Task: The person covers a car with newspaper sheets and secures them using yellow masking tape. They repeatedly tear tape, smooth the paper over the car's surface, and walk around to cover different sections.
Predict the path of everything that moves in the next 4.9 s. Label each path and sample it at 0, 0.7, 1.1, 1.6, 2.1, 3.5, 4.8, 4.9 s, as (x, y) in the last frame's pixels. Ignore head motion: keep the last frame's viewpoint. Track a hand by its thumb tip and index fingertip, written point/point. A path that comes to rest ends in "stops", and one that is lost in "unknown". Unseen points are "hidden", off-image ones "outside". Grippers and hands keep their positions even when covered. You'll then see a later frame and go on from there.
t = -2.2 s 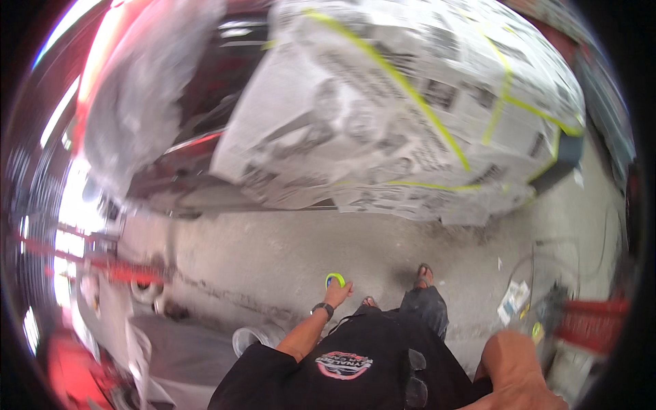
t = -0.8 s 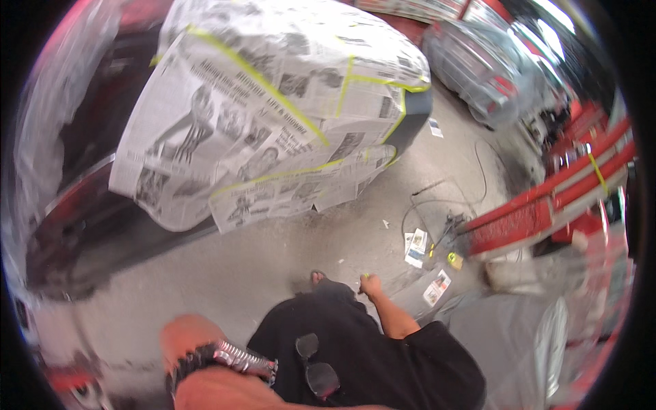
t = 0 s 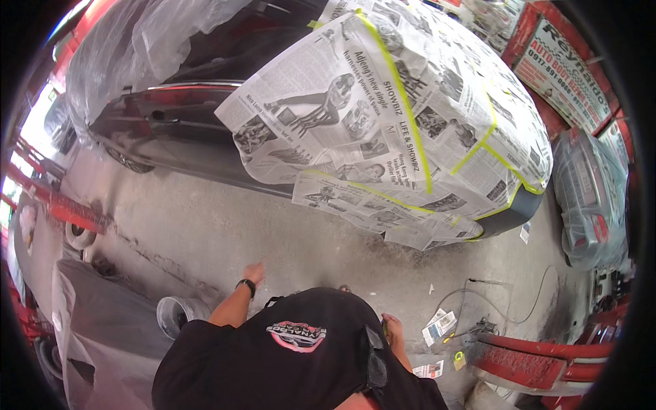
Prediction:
yellow masking tape roll: (385, 330) hidden hidden hidden (388, 360) (407, 293) (374, 280) (373, 288)
translucent plastic sheet: (133, 51) (133, 51) (133, 51) (133, 51) (133, 51) (133, 51) outside outside
left hand: (261, 267)/(259, 270) (259, 200)/(252, 195) (265, 196)/(256, 191) (258, 307)/(253, 310) (273, 263)/(274, 269) (199, 65)/(206, 65) outside outside
right hand: (382, 316)/(380, 315) (390, 315)/(389, 315) (382, 334)/(380, 335) (382, 328)/(381, 328) (386, 341)/(383, 342) (422, 283)/(420, 277) (396, 265)/(391, 263) (392, 270)/(388, 269)

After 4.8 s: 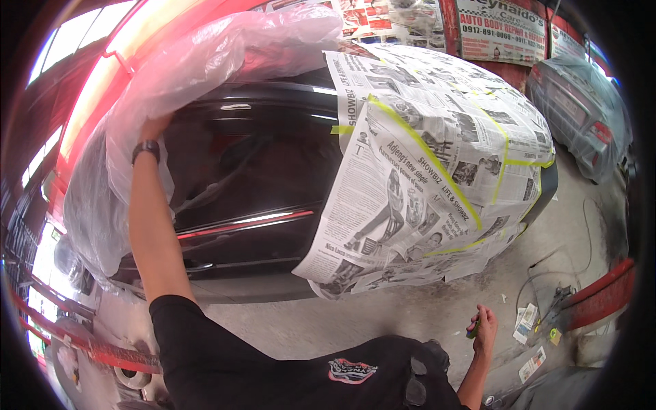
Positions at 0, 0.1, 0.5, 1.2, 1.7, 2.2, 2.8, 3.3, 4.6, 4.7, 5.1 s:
yellow masking tape roll: (473, 329) (475, 335) (468, 300) (441, 298) (427, 296) (421, 313) (433, 289) (447, 254) (457, 253) (443, 289) hidden
translucent plastic sheet: (149, 108) (167, 99) (176, 82) (620, 225) (326, 237) (308, 183) (345, 158) (398, 109) (386, 126) (367, 149) (340, 182)
left hand: (169, 105)/(166, 105) (180, 105)/(176, 101) (179, 117)/(173, 112) (428, 345)/(415, 322) (391, 349)/(384, 335) (395, 353)/(384, 342) (396, 343)/(383, 336) (405, 321)/(390, 321) (399, 339)/(388, 338) (396, 344)/(389, 342) (400, 339)/(397, 338)
right hand: (485, 307)/(480, 307) (484, 313)/(479, 313) (472, 282)/(466, 281) (462, 174)/(445, 168) (421, 277)/(414, 281) (405, 312)/(404, 315) (424, 299)/(419, 294) (441, 247)/(435, 245) (458, 254)/(446, 249) (438, 289)/(430, 290) (415, 322)/(410, 320)

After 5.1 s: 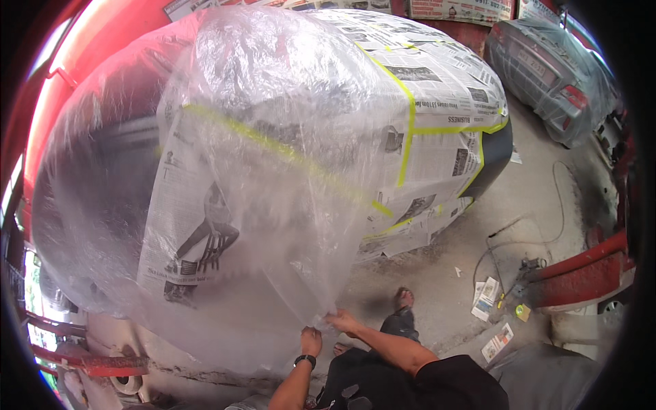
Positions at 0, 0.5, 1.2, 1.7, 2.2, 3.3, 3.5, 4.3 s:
yellow masking tape roll: hidden hidden (342, 283) (336, 266) (340, 249) (338, 280) (338, 285) (322, 270)
translucent plastic sheet: (215, 184) (235, 214) (253, 264) (272, 272) (249, 255) (277, 244) (273, 243) (248, 243)
left hand: (317, 331)/(316, 330) (303, 337)/(299, 333) (261, 298)/(265, 293) (241, 273)/(244, 266) (212, 287)/(212, 278) (271, 295)/(277, 290) (267, 293)/(273, 289) (259, 292)/(263, 289)
right hand: (322, 318)/(321, 315) (317, 321)/(318, 322) (339, 272)/(338, 266) (340, 260)/(334, 260) (347, 244)/(340, 242) (349, 256)/(346, 250) (327, 288)/(331, 276) (319, 272)/(317, 268)

